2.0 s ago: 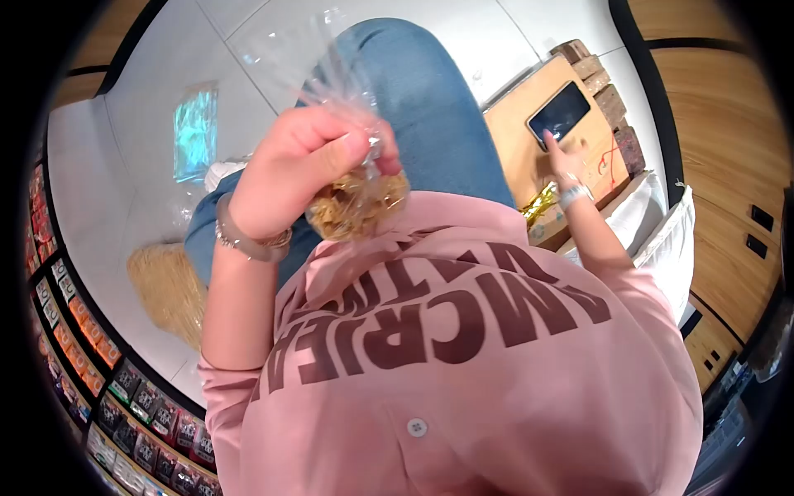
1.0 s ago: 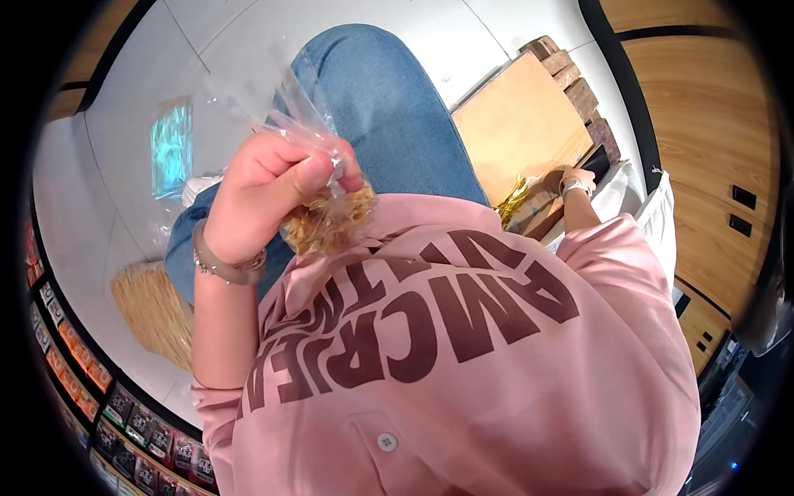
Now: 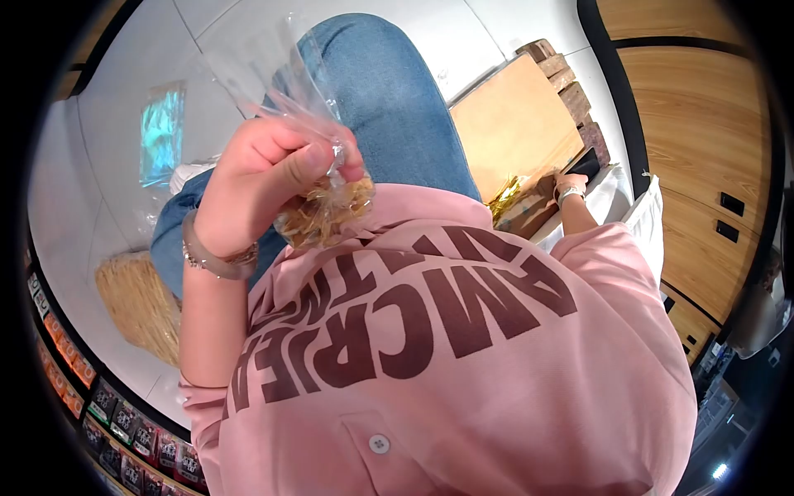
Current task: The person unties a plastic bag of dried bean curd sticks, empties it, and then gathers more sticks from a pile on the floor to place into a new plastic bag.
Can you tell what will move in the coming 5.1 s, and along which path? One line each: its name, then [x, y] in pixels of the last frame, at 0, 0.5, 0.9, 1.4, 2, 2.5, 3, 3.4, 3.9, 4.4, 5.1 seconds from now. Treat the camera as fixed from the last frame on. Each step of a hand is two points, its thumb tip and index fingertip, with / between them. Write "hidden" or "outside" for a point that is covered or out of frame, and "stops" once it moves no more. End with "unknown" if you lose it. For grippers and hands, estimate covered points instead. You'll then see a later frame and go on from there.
clear bag of dried bean curd sticks: [325, 206] [328, 208] [329, 213] [338, 218] [334, 222] [312, 231] [236, 238] [214, 253] [205, 246] [194, 246] [194, 254]
smartphone with red strap: [583, 167] [597, 176] [594, 174] [597, 176] [587, 190] stops
gold twist tie: hidden hidden hidden hidden hidden hidden [299, 112] [225, 184] [198, 200] [186, 223] [172, 225]
left hand: [335, 145]/[344, 170] [343, 144]/[348, 167] [346, 150]/[353, 174] [354, 157]/[360, 174] [351, 164]/[355, 182] [332, 174]/[352, 183] [204, 175]/[241, 162] [176, 201]/[202, 189] [164, 186]/[181, 171] [154, 183]/[178, 174] [149, 192]/[167, 181]
right hand: [559, 173]/[578, 177] [591, 175]/[587, 181] [590, 182]/[596, 178] [570, 176]/[572, 173] [526, 192]/[523, 197] [547, 157]/[552, 160] [329, 89]/[325, 84] [240, 178]/[230, 173] [208, 198]/[209, 197] [197, 226]/[200, 221] [191, 237]/[187, 234]

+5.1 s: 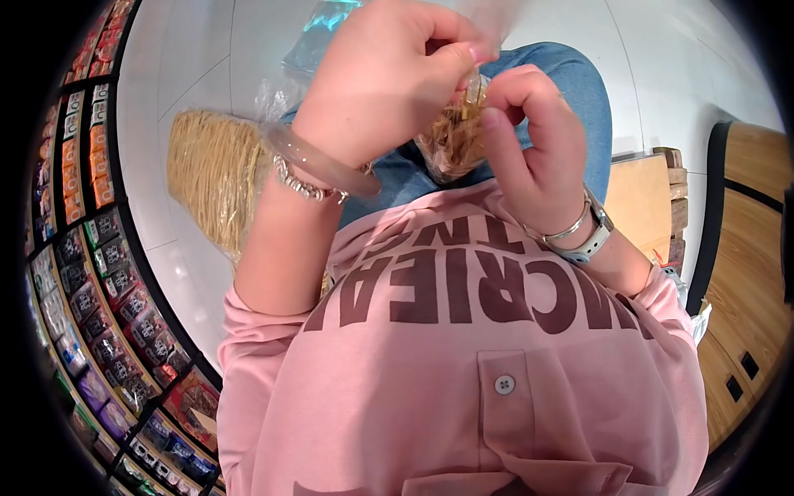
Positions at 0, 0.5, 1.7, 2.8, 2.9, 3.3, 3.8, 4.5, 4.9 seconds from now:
left hand: [478, 51]/[478, 58] [485, 47]/[496, 56] unknown
right hand: [485, 113]/[493, 108] [492, 110]/[496, 101] [473, 116]/[475, 102] [490, 80]/[489, 82] [485, 80]/[487, 82] [487, 74]/[494, 76] [487, 76]/[490, 73] [482, 75]/[486, 74] [488, 73]/[492, 73]

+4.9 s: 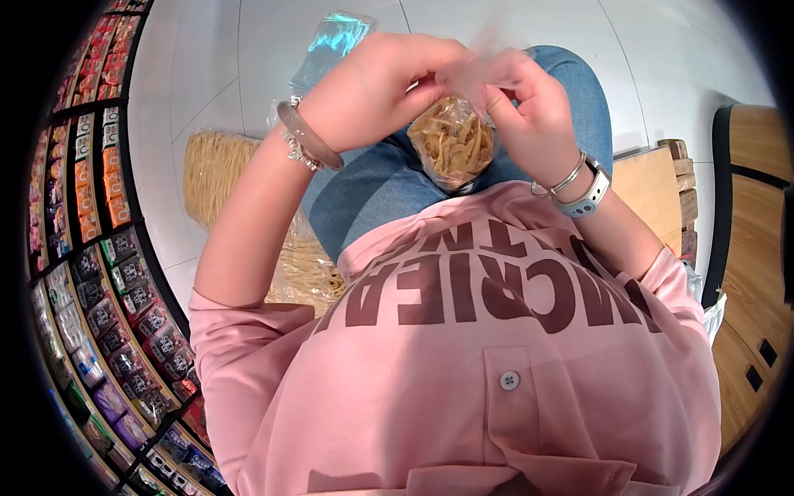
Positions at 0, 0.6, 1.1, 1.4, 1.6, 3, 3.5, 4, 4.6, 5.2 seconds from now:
clear bag of dried bean curd sticks: [453, 134] [454, 139] [458, 136] [458, 138] [456, 138] [398, 111] [442, 134] [442, 115] [427, 110] [419, 111]
gold twist tie: hidden [459, 96] [468, 95] [465, 102] [462, 103] hidden hidden [436, 69] [425, 67] [419, 66]
left hand: [440, 90]/[463, 76] [441, 92]/[461, 74] [451, 88]/[465, 53] [449, 85]/[464, 42] [453, 80]/[462, 26] [426, 83]/[419, 54] [421, 75]/[435, 67] [422, 75]/[418, 57] [415, 69]/[409, 46] [410, 68]/[404, 67]
right hand: [475, 83]/[479, 82] [468, 85]/[470, 85] [476, 87]/[478, 87] [473, 94]/[477, 92] [470, 96]/[474, 91] [463, 69]/[470, 66] [448, 61]/[453, 65] [458, 64]/[434, 31] [445, 61]/[427, 49] [436, 58]/[427, 54]

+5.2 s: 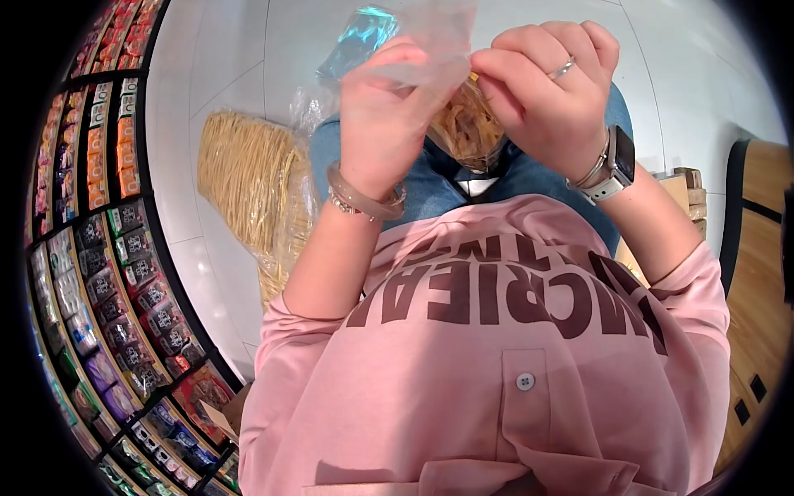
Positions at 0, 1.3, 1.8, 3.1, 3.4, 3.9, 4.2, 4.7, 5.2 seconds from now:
gold twist tie: [473, 76] [483, 49] [457, 49] [469, 48] [464, 51] [464, 52] [464, 53] [480, 54] [468, 52]
left hand: [463, 76]/[456, 73] [459, 58]/[459, 59] [440, 52]/[444, 50] [448, 53]/[452, 54] [446, 55]/[452, 51] [441, 62]/[446, 54] [442, 67]/[443, 55] [450, 70]/[455, 62] [442, 67]/[448, 62]
right hand: [489, 70]/[484, 65] [523, 61]/[506, 35] [476, 53]/[472, 45] [502, 59]/[493, 44] [485, 52]/[479, 46] [474, 61]/[477, 61] [465, 69]/[472, 71] [521, 67]/[502, 48] [498, 67]/[471, 60]

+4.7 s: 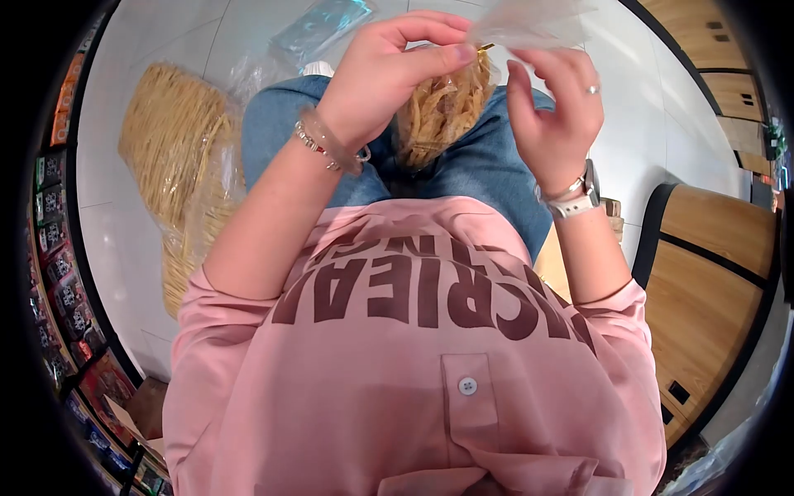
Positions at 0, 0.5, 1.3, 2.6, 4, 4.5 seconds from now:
clear bag of dried bean curd sticks: [442, 107] [436, 105] [455, 116] [579, 122] [569, 173] [585, 175]
gold twist tie: [484, 48] [476, 43] hidden [707, 112] hidden hidden
left hand: [451, 53]/[456, 48] [446, 48]/[450, 46] [481, 76]/[483, 65] [502, 186]/[502, 78] [418, 168]/[422, 152] [528, 158]/[525, 145]
right hand: [516, 71]/[513, 49] [496, 65]/[481, 50] [501, 58]/[493, 73] [750, 110]/[732, 107] [610, 163]/[617, 158] [544, 177]/[547, 160]

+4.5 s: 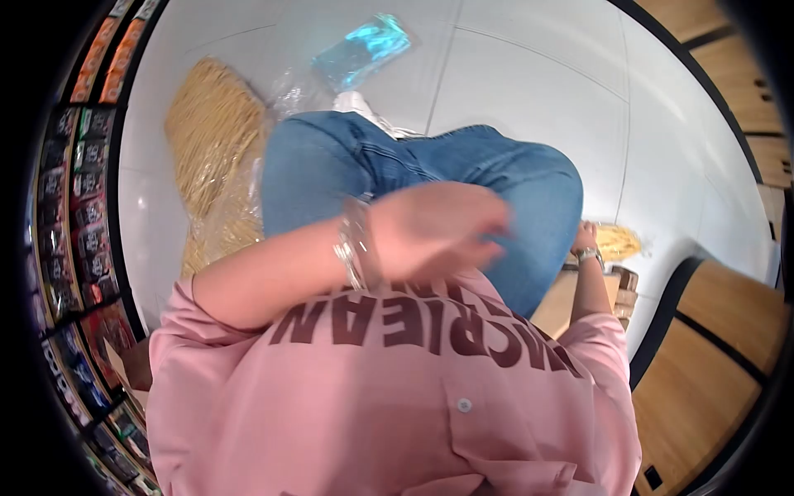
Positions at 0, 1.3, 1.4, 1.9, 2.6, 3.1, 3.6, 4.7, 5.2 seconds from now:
clear bag of dried bean curd sticks: [608, 241] [627, 239] stops
stack of clear plastic bags: [361, 52] [361, 52] [361, 52] [364, 50] [350, 61] stops
empty clear plastic bag: hidden hidden hidden hidden hidden hidden [335, 43] [436, 204] [453, 223]
left hand: [489, 250]/[496, 232] [193, 350]/[225, 344] [209, 188]/[262, 136] [357, 80]/[356, 49] [357, 79]/[328, 62] [339, 89]/[343, 73] [332, 52]/[335, 47] [377, 218]/[402, 214] [378, 246]/[391, 205]
right hand: [563, 238]/[571, 221] [579, 209]/[583, 193] [580, 209]/[584, 194] [580, 200]/[585, 188] [581, 200]/[586, 188] [582, 200]/[587, 187] [580, 198]/[584, 184] [506, 188]/[505, 189] [522, 240]/[527, 244]

